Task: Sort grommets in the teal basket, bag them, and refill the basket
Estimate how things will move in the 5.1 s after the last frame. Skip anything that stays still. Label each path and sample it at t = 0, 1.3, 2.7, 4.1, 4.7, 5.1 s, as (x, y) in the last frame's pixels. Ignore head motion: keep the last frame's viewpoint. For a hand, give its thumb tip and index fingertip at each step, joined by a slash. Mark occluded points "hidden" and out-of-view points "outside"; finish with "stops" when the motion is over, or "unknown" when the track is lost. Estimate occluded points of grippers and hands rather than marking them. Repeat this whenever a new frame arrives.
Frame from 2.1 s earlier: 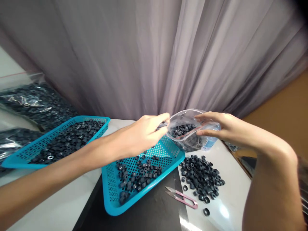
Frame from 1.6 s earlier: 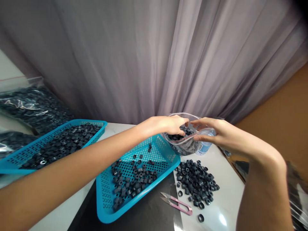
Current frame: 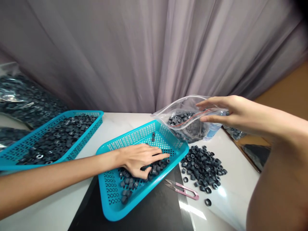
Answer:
handful of black grommets: (153, 167) (150, 152) hidden hidden hidden hidden
left hand: (148, 170)/(169, 156) (149, 149)/(148, 155) (194, 102)/(196, 104) (146, 151)/(151, 144) (159, 155)/(162, 147) (161, 156)/(164, 147)
right hand: (200, 118)/(195, 106) (199, 118)/(193, 108) (209, 116)/(201, 103) (196, 118)/(193, 111) (195, 117)/(193, 110) (199, 121)/(192, 110)

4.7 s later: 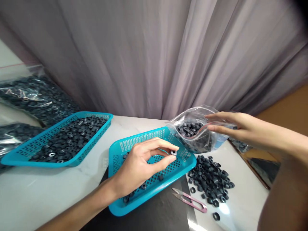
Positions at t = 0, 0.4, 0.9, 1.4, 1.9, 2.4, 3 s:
single black grommet: (173, 152) (175, 155) (173, 151) (178, 158) hidden hidden hidden
left hand: (175, 159)/(178, 152) (177, 160)/(179, 152) (174, 150)/(177, 150) (180, 164)/(181, 156) (195, 117)/(205, 105) (155, 157)/(150, 143) (158, 145)/(163, 139)

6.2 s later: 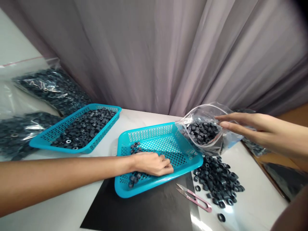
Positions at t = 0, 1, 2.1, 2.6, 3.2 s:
clear zip bag of black grommets: hidden (215, 135) (204, 132) (204, 132) (212, 133)
handful of black grommets: hidden hidden (136, 147) (144, 139) hidden
left hand: (166, 165)/(166, 169) (220, 117)/(219, 118) (142, 154)/(143, 138) (149, 148)/(145, 143) (212, 122)/(223, 118)

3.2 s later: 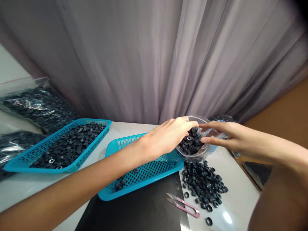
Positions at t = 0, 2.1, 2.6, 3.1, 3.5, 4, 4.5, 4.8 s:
clear zip bag of black grommets: (193, 141) hidden hidden (186, 142) (192, 139) (194, 129) (195, 125) (197, 118)
handful of black grommets: hidden (126, 172) (123, 189) (141, 133) hidden hidden hidden hidden
left hand: (191, 132)/(200, 127) (124, 178)/(122, 181) (114, 192)/(122, 197) (152, 138)/(153, 139) (184, 137)/(191, 129) (186, 164)/(170, 119) (188, 155)/(183, 119) (189, 133)/(182, 115)

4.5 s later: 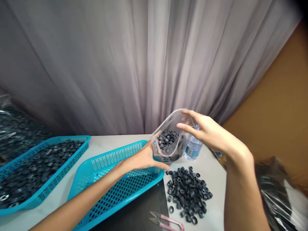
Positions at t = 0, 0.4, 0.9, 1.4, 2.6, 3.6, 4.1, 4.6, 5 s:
clear zip bag of black grommets: (169, 139) (172, 132) (168, 124) (168, 126) (155, 133) outside (71, 227) (75, 224) (75, 223)
teal plastic basket: (116, 182) (116, 182) (116, 182) (120, 169) (109, 160) stops
left hand: (170, 169)/(165, 131) (172, 144)/(165, 126) (168, 128)/(155, 117) (104, 199)/(115, 185) (117, 145)/(119, 133) outside/(31, 167) (23, 161)/(36, 163) (37, 159)/(48, 157) (40, 163)/(48, 159)
right hand: (178, 125)/(178, 113) (187, 112)/(187, 99) (183, 131)/(183, 120) (173, 134)/(173, 123) (172, 90)/(172, 94) (120, 142)/(131, 139) (131, 137)/(139, 138) (126, 140)/(133, 136) (125, 139)/(131, 137)

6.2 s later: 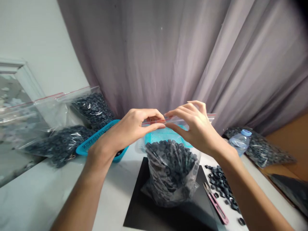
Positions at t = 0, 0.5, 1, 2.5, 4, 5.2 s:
left hand: (166, 126)/(163, 125) (154, 125)/(152, 126) (159, 125)/(156, 124) (168, 127)/(164, 125) (179, 129)/(175, 132) (148, 123)/(141, 127)
right hand: (169, 126)/(167, 120) (159, 124)/(164, 124) (161, 125)/(165, 125) (179, 126)/(176, 128) (192, 125)/(189, 127) (189, 117)/(191, 122)

